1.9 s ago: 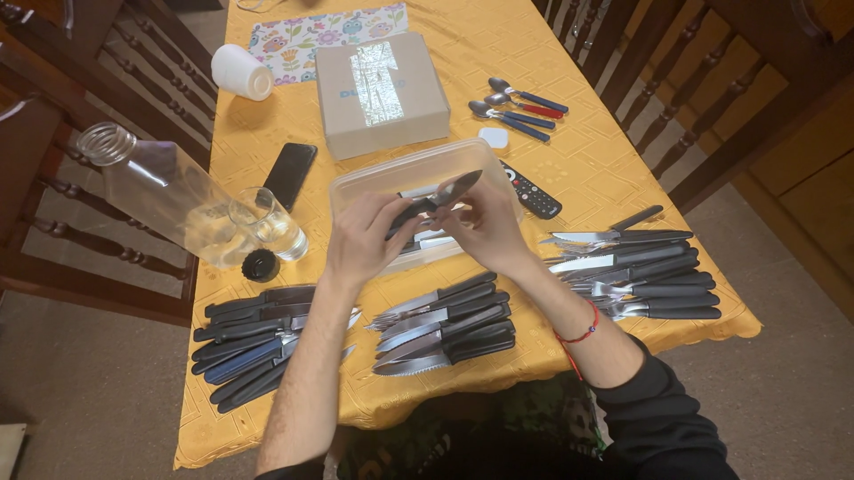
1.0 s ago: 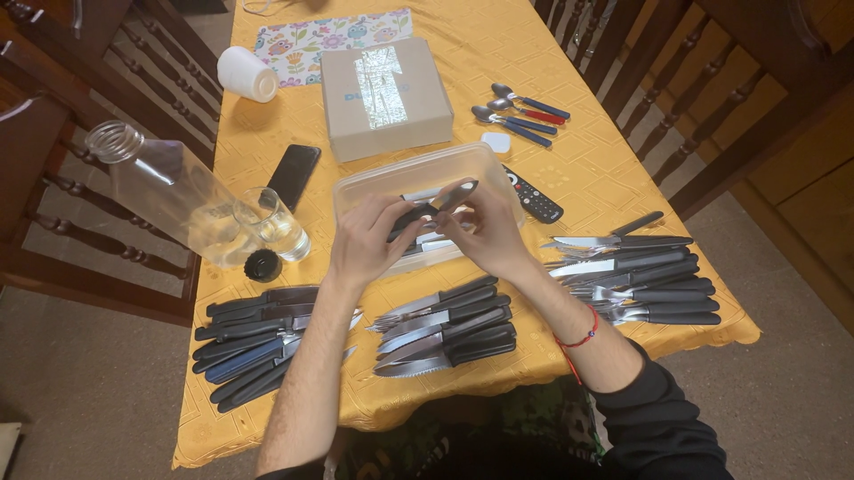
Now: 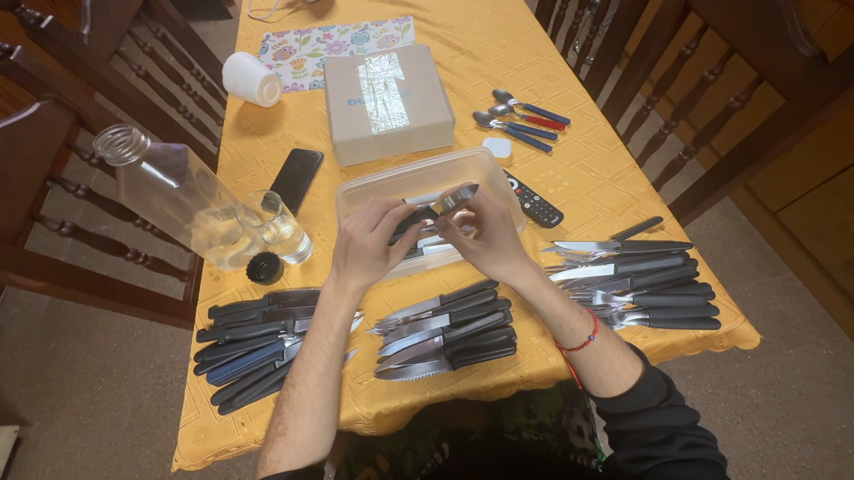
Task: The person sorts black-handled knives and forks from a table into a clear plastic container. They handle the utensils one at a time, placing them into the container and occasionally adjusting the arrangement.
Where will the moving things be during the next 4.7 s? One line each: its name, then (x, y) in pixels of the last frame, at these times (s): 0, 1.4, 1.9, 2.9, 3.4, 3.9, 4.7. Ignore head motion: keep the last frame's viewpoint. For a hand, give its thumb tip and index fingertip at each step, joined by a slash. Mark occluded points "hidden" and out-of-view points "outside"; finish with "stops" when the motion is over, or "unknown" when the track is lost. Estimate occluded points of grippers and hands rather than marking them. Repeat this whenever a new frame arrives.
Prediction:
black-handled knife: (435, 209) (436, 210) (435, 210) (401, 176) (410, 196) (412, 193) hidden
black-handled knife: (440, 300) (440, 300) (440, 300) (440, 300) (440, 300) (428, 297) (417, 193)
left hand: (420, 223)/(414, 210) (420, 225)/(414, 213) (419, 225)/(413, 213) (384, 197)/(382, 183) (385, 200)/(384, 191) (380, 191)/(381, 199) (385, 203)/(391, 196)
right hand: (439, 222)/(436, 211) (439, 221)/(437, 209) (437, 221)/(435, 208) (448, 211)/(454, 210) (433, 304)/(439, 304) (439, 299)/(441, 298) (452, 258)/(463, 265)

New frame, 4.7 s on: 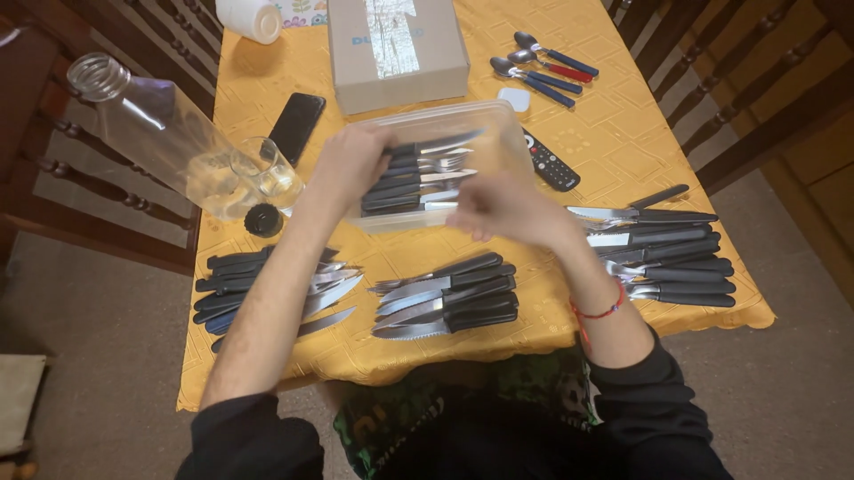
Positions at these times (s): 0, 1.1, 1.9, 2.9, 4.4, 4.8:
black-handled fork: (443, 272) (449, 244) (407, 144) hidden hidden hidden
black-handled knife: hidden (450, 275) (450, 275) (440, 275) (413, 149) (411, 152)
left hand: (385, 157)/(391, 149) (372, 138)/(378, 134) (398, 165)/(409, 144) (387, 156)/(394, 155) (390, 165)/(390, 161) (390, 163)/(392, 160)
right hand: (451, 219)/(462, 227) (445, 252)/(449, 244) (447, 195)/(455, 196) (441, 275)/(443, 272) (434, 286)/(431, 277) (427, 290)/(425, 284)

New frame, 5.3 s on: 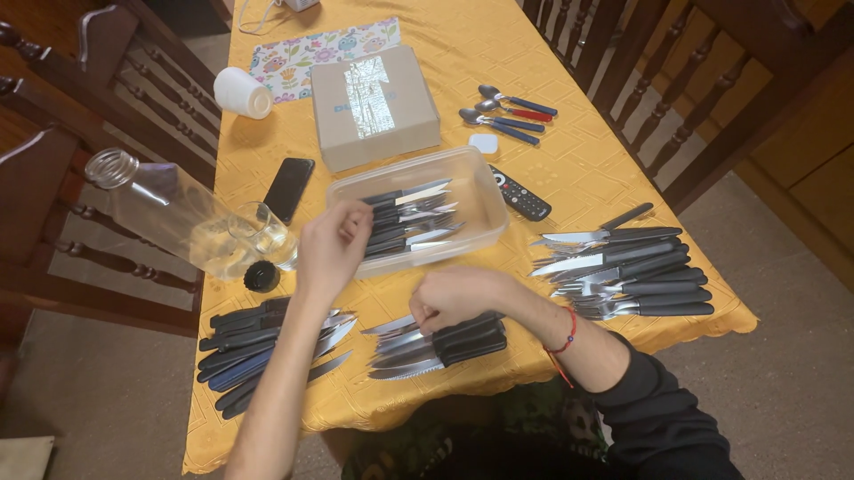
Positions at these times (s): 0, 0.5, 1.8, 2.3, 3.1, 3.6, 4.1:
black-handled knife: (432, 329) (401, 279) (395, 200) hidden hidden hidden hidden
black-handled knife: hidden (429, 340) (429, 340) (430, 338) (415, 229) (386, 198) (393, 196)
left hand: (368, 221)/(370, 214) (297, 237)/(304, 240) (380, 216)/(382, 211) (376, 215)/(381, 210) (400, 265)/(395, 249) (362, 210)/(366, 198) (368, 206)/(368, 205)
right hand: (423, 332)/(428, 329) (404, 274)/(412, 276) (431, 349)/(426, 334) (436, 347)/(432, 340) (414, 236)/(421, 240) (413, 312)/(414, 299) (426, 326)/(424, 319)

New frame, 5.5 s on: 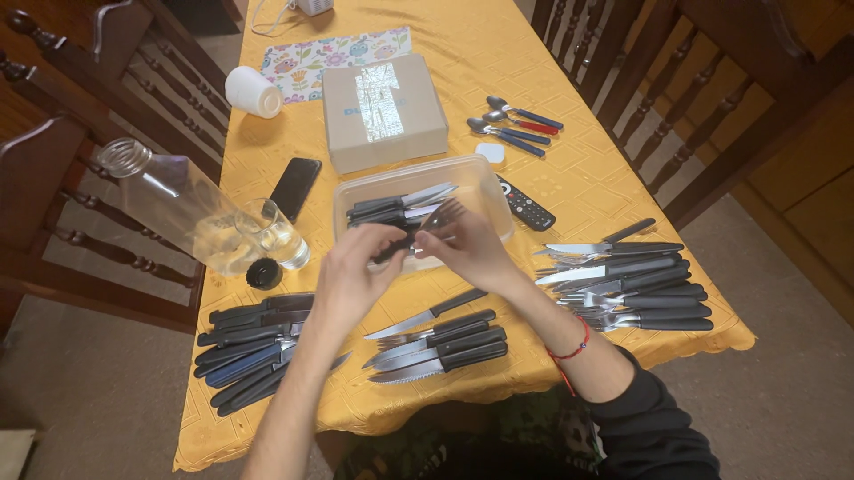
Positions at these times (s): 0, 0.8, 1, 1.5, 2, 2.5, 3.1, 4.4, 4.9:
black-handled knife: (430, 341) (430, 341) (430, 341) (430, 341) (433, 340) (430, 315) (423, 228) (405, 242) hidden
black-handled knife: (438, 352) (438, 352) (438, 352) (438, 352) (438, 352) (438, 352) (438, 352) (434, 339) (426, 236)
left hand: (398, 256)/(402, 235) (388, 244)/(393, 237) (388, 247)/(393, 238) (393, 248)/(392, 238) (393, 244)/(391, 235) (362, 201)/(363, 199) (407, 255)/(407, 238) (389, 251)/(390, 236) (378, 232)/(388, 236)
right hand: (414, 234)/(423, 229) (439, 329)/(433, 323) (440, 332)/(433, 327) (442, 350)/(435, 335) (436, 353)/(431, 337) (420, 321)/(427, 316) (413, 231)/(420, 240) (440, 352)/(441, 343) (410, 258)/(417, 254)

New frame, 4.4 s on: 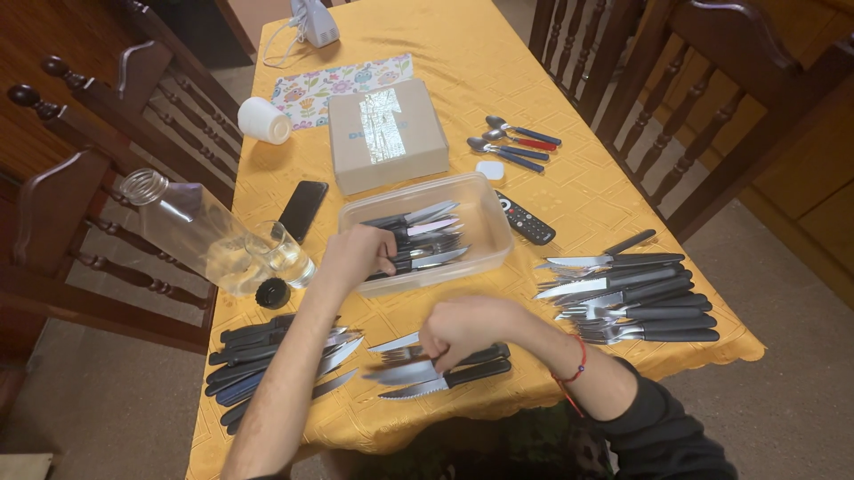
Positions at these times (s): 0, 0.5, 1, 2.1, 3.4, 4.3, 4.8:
black-handled knife: (435, 360) (423, 259) (398, 217) (402, 221) stops
black-handled knife: (426, 335) (426, 335) (426, 335) (426, 335) (420, 328) (415, 236) (407, 257)
left hand: (391, 273)/(392, 258) (378, 255)/(387, 259) (376, 245)/(377, 230) (385, 232)/(389, 224) (397, 248)/(394, 245) (393, 256)/(391, 240) (382, 276)/(382, 263)
right hand: (441, 373)/(442, 364) (408, 280)/(415, 276) (428, 271)/(430, 270) (446, 331)/(440, 326) (449, 337)/(436, 333) (425, 264)/(443, 280) (446, 355)/(449, 341)

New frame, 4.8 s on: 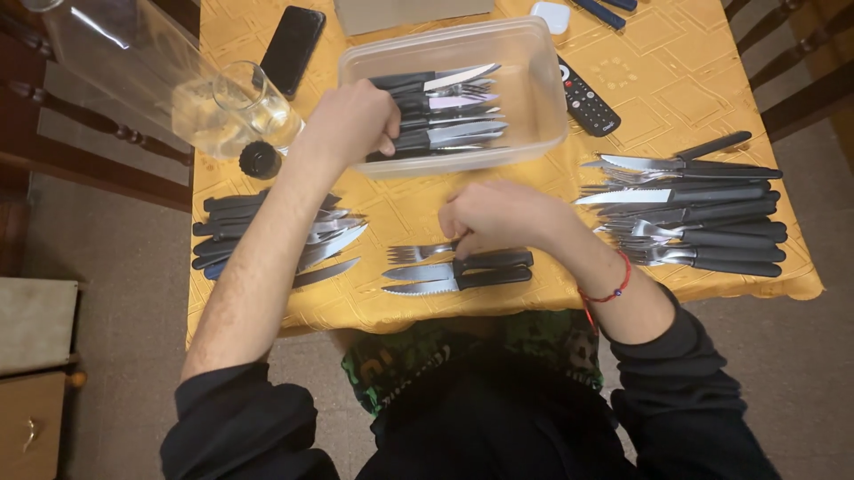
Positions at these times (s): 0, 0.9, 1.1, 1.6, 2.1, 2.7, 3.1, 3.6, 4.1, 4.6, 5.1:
black-handled fork: (455, 247) (444, 135) (430, 109) (422, 140) (423, 142) hidden hidden hidden hidden hidden hidden
black-handled knife: (454, 268) (454, 268) (454, 268) (454, 268) (454, 274) (436, 239) (427, 176) (424, 173) (455, 130) (416, 78) (419, 111)
left hand: (391, 155)/(392, 138) (426, 166)/(426, 139) (393, 131)/(405, 113) (386, 160)/(398, 155) (390, 161)/(397, 156) (359, 107)/(361, 102) (365, 163)/(389, 179) (388, 212)/(402, 214) (431, 171)/(427, 162) (384, 107)/(391, 87) (388, 131)/(396, 122)
right hand: (462, 260)/(466, 244) (441, 137)/(453, 127) (442, 182)/(453, 188) (462, 295)/(453, 267) (461, 287)/(455, 267) (439, 256)/(433, 239) (421, 195)/(432, 174) (420, 189)/(432, 170) (438, 140)/(455, 132) (445, 147)/(450, 151) (442, 242)/(445, 230)

